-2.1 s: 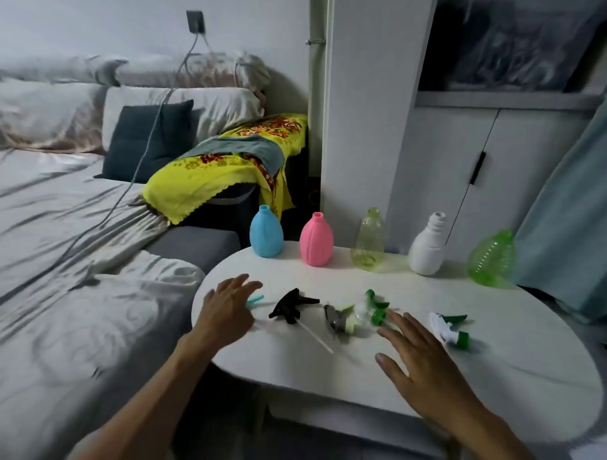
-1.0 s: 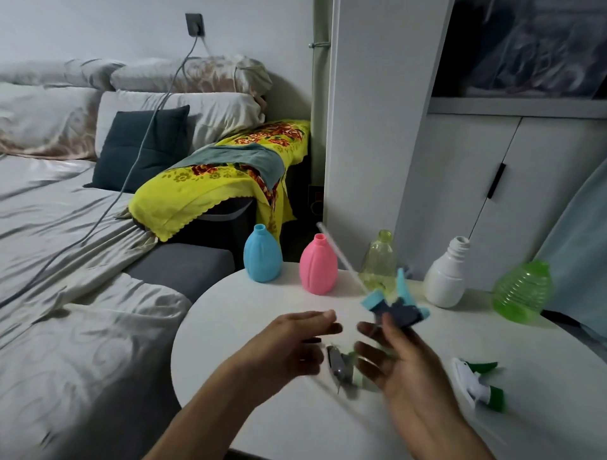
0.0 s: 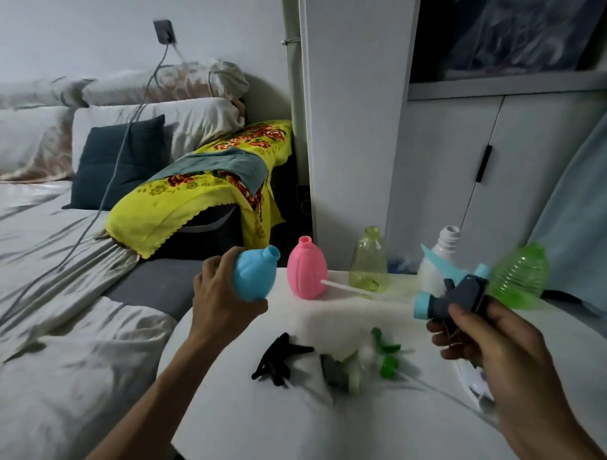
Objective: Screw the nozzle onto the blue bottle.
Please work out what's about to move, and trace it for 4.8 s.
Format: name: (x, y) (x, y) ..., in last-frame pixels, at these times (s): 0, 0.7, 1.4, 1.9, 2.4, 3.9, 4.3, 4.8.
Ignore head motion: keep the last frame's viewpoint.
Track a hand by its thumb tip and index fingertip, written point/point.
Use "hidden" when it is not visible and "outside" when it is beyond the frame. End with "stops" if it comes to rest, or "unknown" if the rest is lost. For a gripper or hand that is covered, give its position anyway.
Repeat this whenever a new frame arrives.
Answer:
blue plastic bottle: (252, 274) (278, 316) (292, 314) (316, 329) (320, 341) (316, 344) (324, 363) (346, 350)
gray and blue spray nozzle: (460, 298) (472, 300) (473, 303) (405, 319) (401, 324) (399, 361) (402, 363) (401, 285)
left hand: (266, 307)/(243, 253) (278, 356)/(268, 284) (291, 358)/(282, 284) (306, 373)/(308, 295) (321, 389)/(316, 305) (325, 388)/(314, 306) (324, 411)/(329, 322) (373, 413)/(346, 322)
right hand: (452, 310)/(438, 302) (463, 309)/(446, 297) (457, 313)/(444, 302) (399, 335)/(388, 313) (389, 342)/(417, 298) (421, 343)/(396, 327) (389, 385)/(424, 395) (402, 332)/(383, 318)

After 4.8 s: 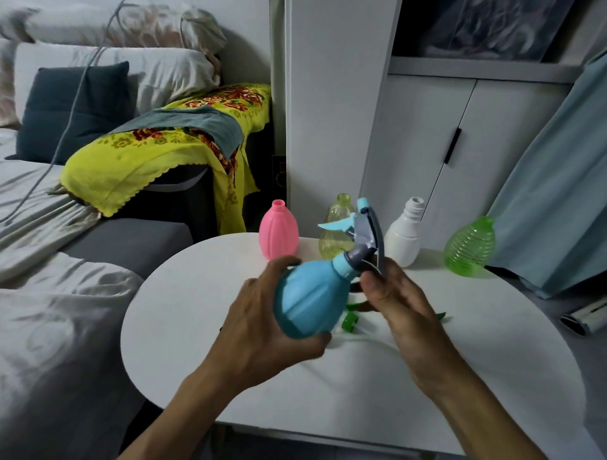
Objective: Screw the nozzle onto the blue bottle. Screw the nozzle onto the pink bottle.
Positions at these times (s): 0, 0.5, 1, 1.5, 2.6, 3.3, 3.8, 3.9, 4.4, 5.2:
blue plastic bottle: (311, 298) (331, 311) (355, 351) (355, 333) (359, 310) (360, 322) (354, 329) (336, 324) (215, 232) (213, 229)
gray and blue spray nozzle: (365, 235) (388, 250) (425, 258) (419, 267) (448, 265) (449, 260) (408, 269) (373, 264) (206, 178) (205, 183)
left hand: (332, 349)/(313, 273) (359, 363)/(333, 279) (356, 405)/(360, 314) (376, 389)/(353, 297) (368, 357)/(345, 284) (356, 328)/(349, 290) (387, 387)/(347, 291) (375, 369)/(338, 294) (233, 239)/(207, 211) (226, 249)/(195, 225)
right hand: (363, 276)/(347, 266) (362, 270)/(351, 265) (391, 263)/(401, 303) (368, 266)/(387, 294) (405, 252)/(420, 283) (402, 250)/(421, 284) (364, 255)/(355, 268) (320, 277)/(333, 269) (291, 332)/(291, 309) (299, 346)/(290, 317)

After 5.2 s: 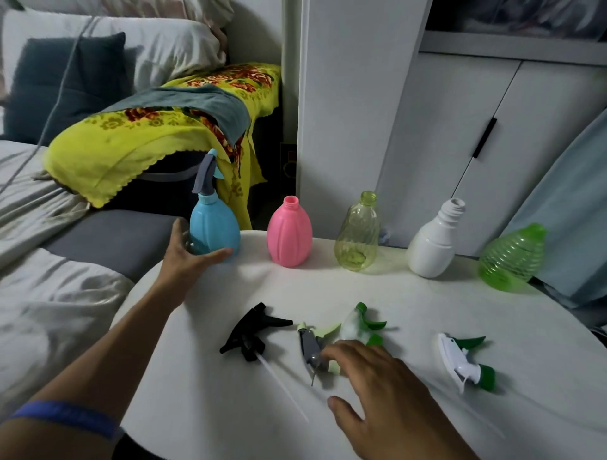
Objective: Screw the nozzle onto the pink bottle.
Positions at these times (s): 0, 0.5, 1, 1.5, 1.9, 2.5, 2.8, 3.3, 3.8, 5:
pink plastic bottle: (289, 233) (289, 233) (289, 233) (289, 233) (289, 233) (292, 226) (302, 236) (306, 295) (329, 308) (332, 326)
black spray nozzle: (249, 330) (249, 330) (266, 322) (370, 316) (489, 282) (559, 261) outside (577, 269) (477, 320) (443, 312)
left hand: (229, 251)/(194, 221) (272, 318)/(269, 289) (273, 333)/(262, 307) (364, 311)/(367, 269) (295, 253)/(287, 237) (314, 253)/(279, 213) (312, 285)/(283, 210) (310, 346)/(285, 263) (328, 361)/(312, 271) (339, 383)/(326, 283)
right hand: (317, 388)/(306, 348) (344, 377)/(335, 351) (368, 374)/(364, 362) (365, 311)/(334, 329) (451, 294)/(435, 292) (518, 273)/(500, 264) (579, 256)/(566, 247) (514, 269)/(515, 255) (416, 313)/(423, 290) (401, 343)/(422, 254)

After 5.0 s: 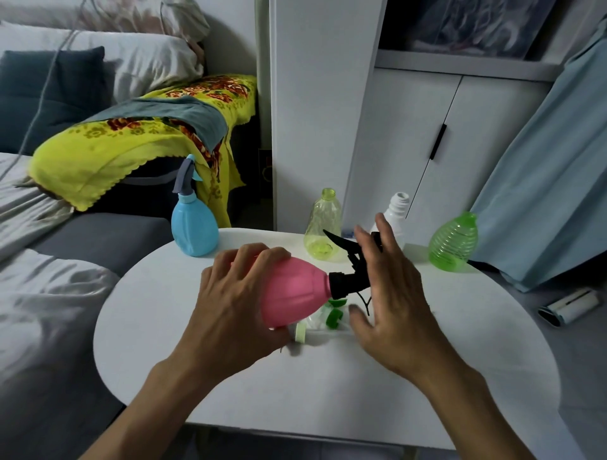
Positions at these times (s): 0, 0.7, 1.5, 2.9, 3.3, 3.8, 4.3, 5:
pink plastic bottle: (289, 291) (286, 283) (294, 281) (342, 326) (348, 346) (357, 351) (361, 347) (287, 249)
black spray nozzle: (360, 266) (355, 289) (364, 252) (390, 230) (412, 259) (424, 256) (420, 255) (292, 191)
left hand: (296, 337)/(284, 258) (288, 320)/(279, 249) (303, 323)/(281, 252) (357, 366)/(350, 286) (360, 390)/(364, 308) (364, 387)/(369, 309) (377, 381)/(369, 304) (310, 265)/(274, 219)
right hand: (345, 303)/(355, 230) (352, 297)/(357, 296) (371, 265)/(353, 272) (386, 255)/(362, 247) (361, 270)/(386, 304) (372, 278)/(403, 306) (369, 265)/(389, 298) (317, 296)/(345, 253)

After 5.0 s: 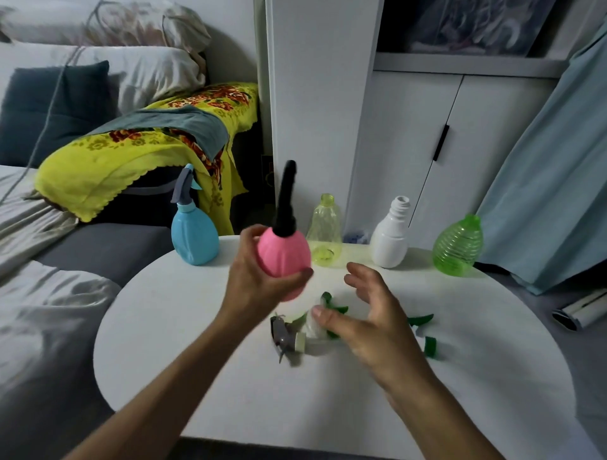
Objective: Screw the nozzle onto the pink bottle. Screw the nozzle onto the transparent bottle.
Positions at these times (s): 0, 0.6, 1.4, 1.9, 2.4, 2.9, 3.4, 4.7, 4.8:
pink plastic bottle: (283, 258) (264, 237) stops
black spray nozzle: (286, 199) (262, 193) stops
transparent yellowish bottle: (324, 231) (324, 231) (324, 231) (329, 229) (335, 227) (269, 309) (266, 312) (259, 322) (262, 323)
gray and lime spray nozzle: (285, 337) (285, 337) (275, 355) (441, 223) (543, 208) (517, 215) (497, 211) (347, 320) (349, 312)
left hand: (307, 273)/(270, 227) (281, 248)/(248, 217) (256, 252)/(242, 234) (330, 248)/(314, 207) (348, 239)/(322, 204) (294, 331)/(274, 273) (294, 331)/(278, 276) (288, 354)/(292, 294) (292, 356)/(298, 297)
right hand: (312, 306)/(342, 261) (315, 320)/(323, 274) (294, 359)/(284, 342) (414, 247)/(429, 238) (502, 234)/(520, 219) (486, 242)/(491, 224) (473, 240)/(478, 217) (340, 331)/(336, 303) (339, 330)/(332, 304)

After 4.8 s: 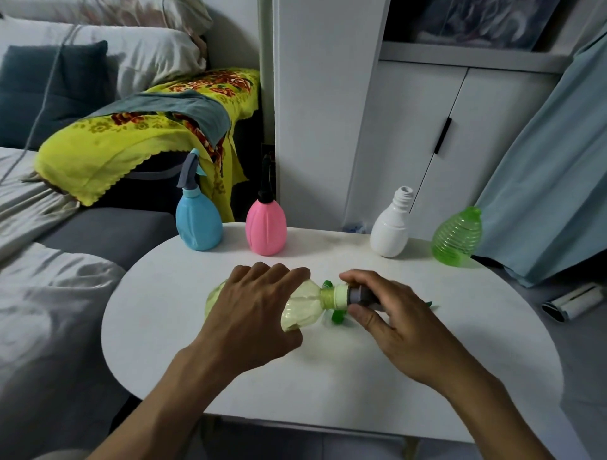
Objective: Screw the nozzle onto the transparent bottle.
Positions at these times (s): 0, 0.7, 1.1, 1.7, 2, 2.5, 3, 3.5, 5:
transparent yellowish bottle: (272, 304) (277, 315) (272, 307) (272, 308) (271, 306) (273, 302) (276, 297) (319, 368) (357, 353)
gray and lime spray nozzle: (357, 295) (363, 309) (357, 306) (364, 305) (363, 303) (366, 304) (372, 307) (362, 254) (414, 262)
left hand: (299, 336)/(305, 281) (304, 346)/(312, 287) (297, 340)/(307, 281) (301, 340)/(309, 282) (297, 338)/(307, 281) (296, 331)/(306, 274) (304, 329)/(312, 275) (357, 346)/(355, 332) (384, 379)/(375, 323)
right hand: (346, 312)/(339, 287) (336, 326)/(342, 301) (333, 324)/(342, 306) (332, 324)/(344, 303) (336, 309)/(339, 288) (333, 315)/(342, 276) (338, 309)/(350, 288) (376, 285)/(344, 262) (364, 269)/(391, 305)

